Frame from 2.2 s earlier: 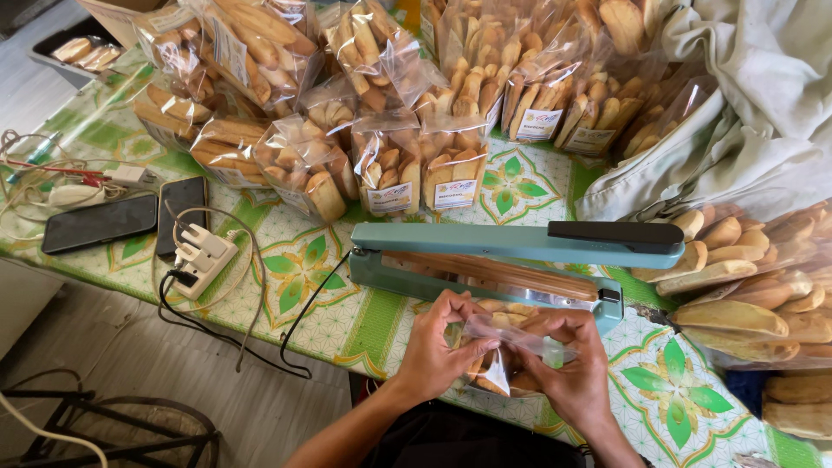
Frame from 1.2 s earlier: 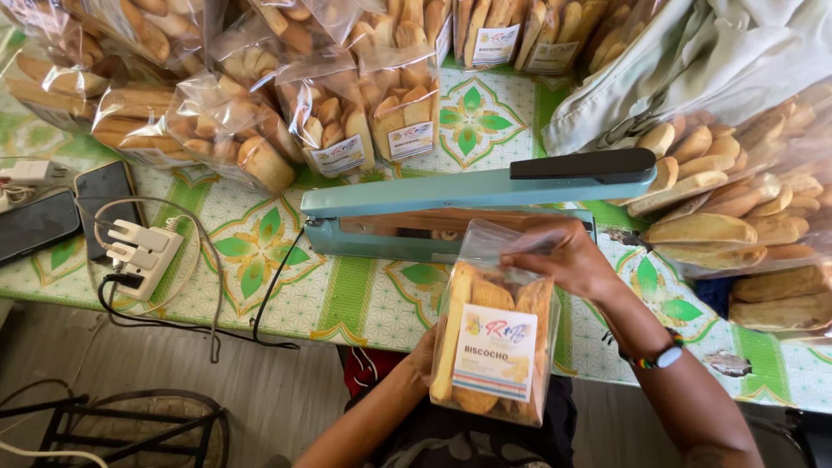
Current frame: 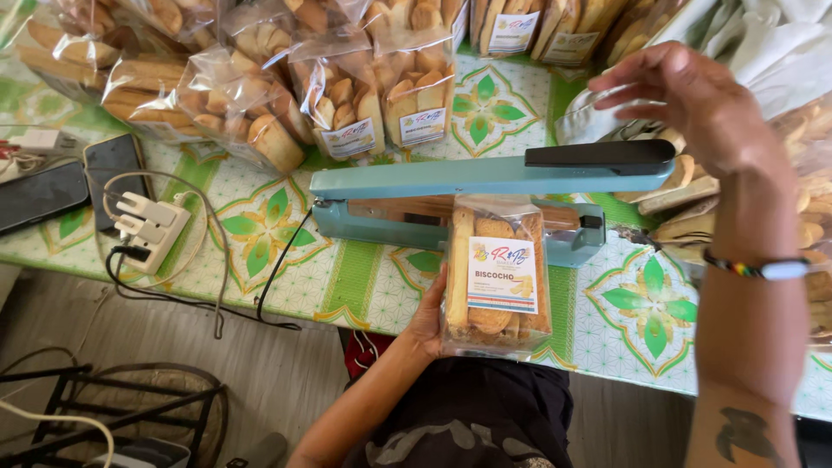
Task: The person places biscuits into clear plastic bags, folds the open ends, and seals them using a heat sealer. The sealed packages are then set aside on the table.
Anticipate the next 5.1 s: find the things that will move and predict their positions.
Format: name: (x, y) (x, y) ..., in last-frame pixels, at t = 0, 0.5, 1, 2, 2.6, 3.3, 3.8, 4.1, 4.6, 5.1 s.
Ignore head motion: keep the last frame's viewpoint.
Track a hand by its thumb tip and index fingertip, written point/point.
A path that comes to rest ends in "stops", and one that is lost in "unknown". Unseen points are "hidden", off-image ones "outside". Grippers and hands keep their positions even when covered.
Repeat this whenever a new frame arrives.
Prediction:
clear bag of biscocho biscuits: (497, 276) (493, 279) (494, 274) (491, 277) (490, 279) (492, 274) (492, 274) (492, 275) (492, 279) (491, 299)
teal heat sealer with black handle: (474, 198) (461, 210) (458, 208) (454, 209) (451, 213) (455, 208) (454, 207) (454, 207) (454, 209) (475, 205)
right hand: (657, 72)/(611, 95) (493, 180)/(494, 165) (494, 179)/(497, 184) (496, 183)/(501, 179) (494, 182)/(499, 177) (495, 180)/(499, 174) (495, 179)/(499, 175) (495, 179)/(499, 174) (497, 179)/(501, 172) (520, 105)/(517, 70)

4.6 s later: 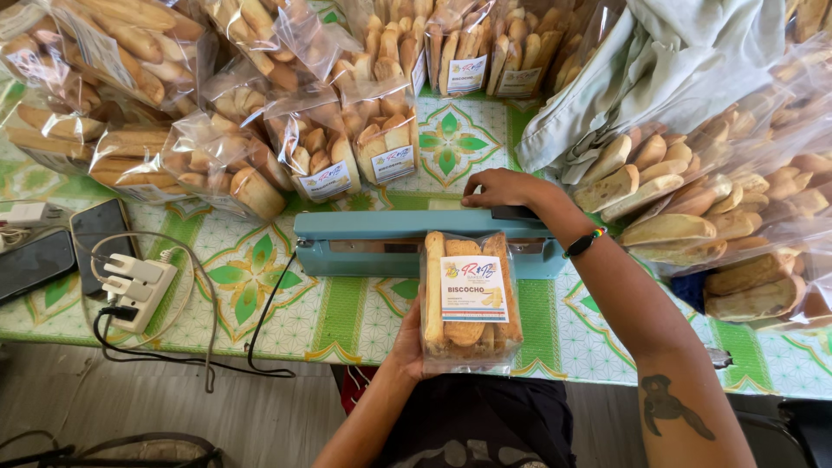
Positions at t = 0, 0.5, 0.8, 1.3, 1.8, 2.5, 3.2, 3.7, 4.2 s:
clear bag of biscocho biscuits: (469, 299) (473, 319) (478, 346) (472, 316) (479, 324) (468, 325) (474, 329) (463, 340) (457, 367)
left hand: (419, 288)/(470, 284) (426, 304)/(470, 295) (423, 343)/(456, 301) (444, 336)/(430, 284) (433, 321)/(433, 321) (471, 332)/(422, 260) (475, 336)/(435, 264) (477, 341)/(434, 265) (440, 354)/(449, 327)
right hand: (465, 206)/(469, 199) (463, 142)/(457, 114) (489, 279)/(477, 262) (477, 315)/(475, 304) (513, 322)/(509, 306) (456, 312)/(447, 271) (469, 323)/(477, 319) (473, 331)/(471, 327) (475, 339)/(468, 339)

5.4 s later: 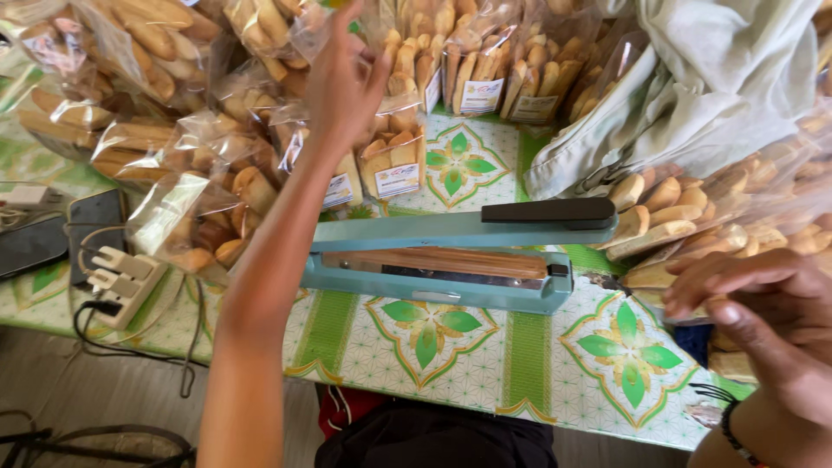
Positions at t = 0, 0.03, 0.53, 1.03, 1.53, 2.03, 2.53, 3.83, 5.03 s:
clear bag of biscocho biscuits: (413, 62) (413, 62) (409, 140) (398, 320) (452, 337) (440, 344) (434, 334) (428, 349) (449, 342)
left hand: (379, 56)/(354, 21) (393, 36)/outside unknown
right hand: (724, 305)/(724, 295) (718, 307)/(719, 298) (677, 305)/(676, 281) (508, 421)/(465, 318) (459, 390)/(490, 287) (437, 407)/(459, 293) (457, 388)/(470, 282) (447, 343)/(444, 326) (492, 318)/(473, 316)

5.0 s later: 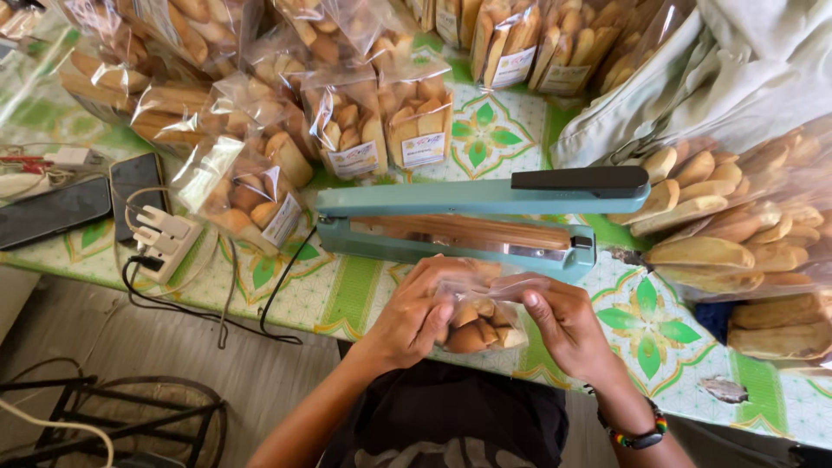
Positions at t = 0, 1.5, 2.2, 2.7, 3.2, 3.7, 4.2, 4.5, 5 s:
clear bag of biscocho biscuits: (478, 315) (479, 311) (477, 314) (472, 351) (489, 311) (497, 296) (489, 296) stops
teal heat sealer with black handle: (468, 221) (468, 221) (468, 221) (468, 221) (468, 221) (468, 221) (468, 221) (451, 232) (450, 231)
left hand: (446, 306)/(441, 321) (473, 308)/(470, 302) (470, 304)/(446, 299) (404, 294)/(471, 269) (426, 295)/(497, 296) (429, 279)/(499, 280) (424, 282)/(494, 279) stops
right hand: (523, 292)/(503, 290) (501, 311)/(524, 294) (485, 314)/(489, 284) (492, 286)/(488, 278) (505, 248)/(499, 236) (512, 233)/(516, 224) (603, 124)/(583, 128) (508, 183)/(516, 174) (484, 205)/(489, 209)

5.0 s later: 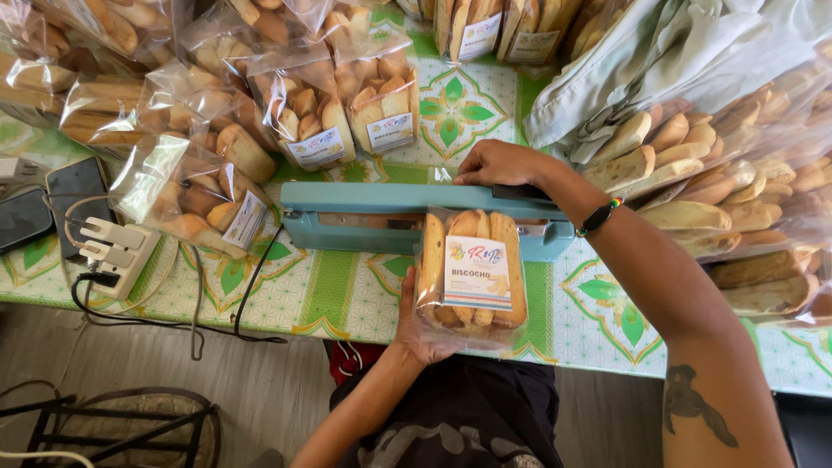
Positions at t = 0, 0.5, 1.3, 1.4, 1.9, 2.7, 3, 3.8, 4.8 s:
clear bag of biscocho biscuits: (471, 276) (473, 273) (473, 275) (472, 276) (472, 278) (471, 276) (469, 278) (459, 321) (463, 311)
left hand: (402, 268)/(472, 258) (405, 264)/(474, 258) (409, 263)/(476, 258) (408, 264)/(476, 260) (408, 266)/(477, 261) (407, 264)/(476, 259) (405, 266)/(476, 260) (412, 329)/(443, 264) (443, 312)/(434, 310)
right hand: (460, 183)/(466, 186) (461, 182)/(464, 184) (456, 184)/(463, 175) (457, 183)/(464, 178) (456, 183)/(464, 179) (457, 184)/(463, 178) (458, 179)/(461, 170) (489, 277)/(483, 262) (494, 311)/(487, 296)

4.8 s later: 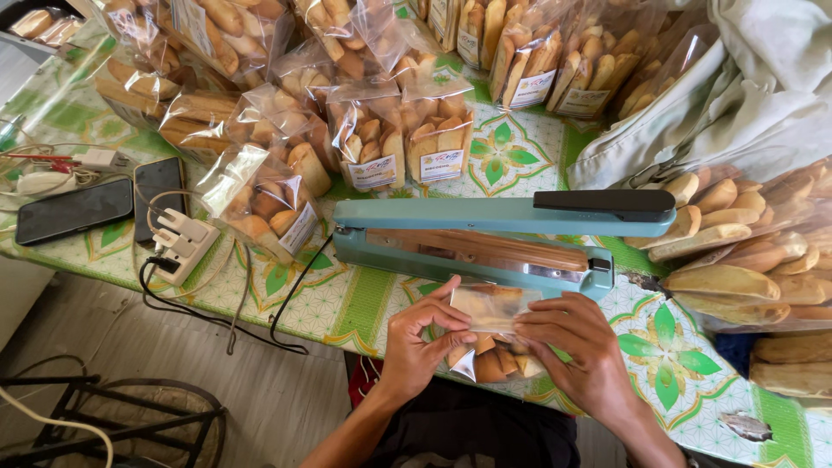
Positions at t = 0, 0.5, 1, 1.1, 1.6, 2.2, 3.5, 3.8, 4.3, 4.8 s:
clear bag of biscocho biscuits: (494, 338) (497, 339) (506, 347) (508, 347) (505, 351) (506, 356) (512, 358) (510, 356) (466, 341) (313, 62)
left hand: (474, 336)/(465, 332) (462, 324)/(457, 325) (509, 357)/(478, 281) (509, 357)/(478, 280) (510, 357)/(491, 285) (508, 363)/(491, 287) (511, 365)/(501, 295) (507, 354)/(486, 304) (448, 324)/(472, 297) (318, 45)/(297, 39)
right hand: (525, 343)/(520, 326) (539, 351)/(543, 338) (516, 320)/(517, 292) (510, 319)/(514, 294) (512, 336)/(512, 337) (526, 342)/(523, 342) (533, 320)/(541, 329) (528, 331)/(535, 337) (554, 358)/(555, 353) (577, 371)/(577, 356)

